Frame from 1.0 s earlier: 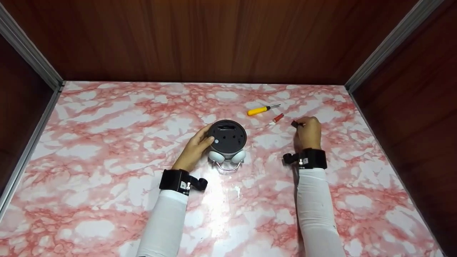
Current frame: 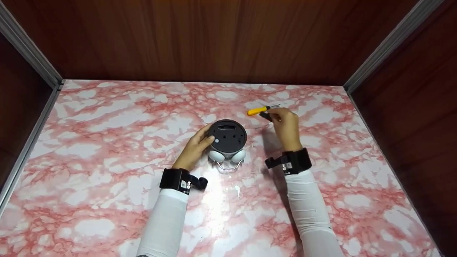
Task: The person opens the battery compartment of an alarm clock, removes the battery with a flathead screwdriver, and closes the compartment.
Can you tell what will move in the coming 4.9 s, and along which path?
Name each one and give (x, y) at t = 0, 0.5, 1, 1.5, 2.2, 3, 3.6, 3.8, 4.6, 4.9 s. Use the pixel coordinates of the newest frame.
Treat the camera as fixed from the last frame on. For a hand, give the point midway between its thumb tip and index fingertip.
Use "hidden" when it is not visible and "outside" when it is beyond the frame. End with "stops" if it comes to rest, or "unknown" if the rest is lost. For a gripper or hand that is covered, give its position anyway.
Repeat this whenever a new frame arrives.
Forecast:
small black battery cover: (266, 116) (250, 121) (239, 120) (229, 123) (226, 125) (225, 125) (224, 125) (224, 125) (226, 125) hidden
right hand: (274, 110) (256, 113) (244, 113) (233, 117) (229, 119) (230, 121) (229, 124) (230, 125) (236, 129) (244, 133)

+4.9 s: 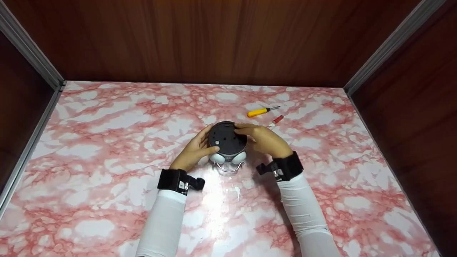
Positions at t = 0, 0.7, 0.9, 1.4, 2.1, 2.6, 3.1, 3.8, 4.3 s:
left hand: (219, 133) (216, 134) (216, 132) (216, 129) (215, 129) (211, 126) (213, 130) stops
right hand: (244, 135) (241, 139) (241, 138) (242, 133) (243, 125) (240, 124) (238, 130) stops

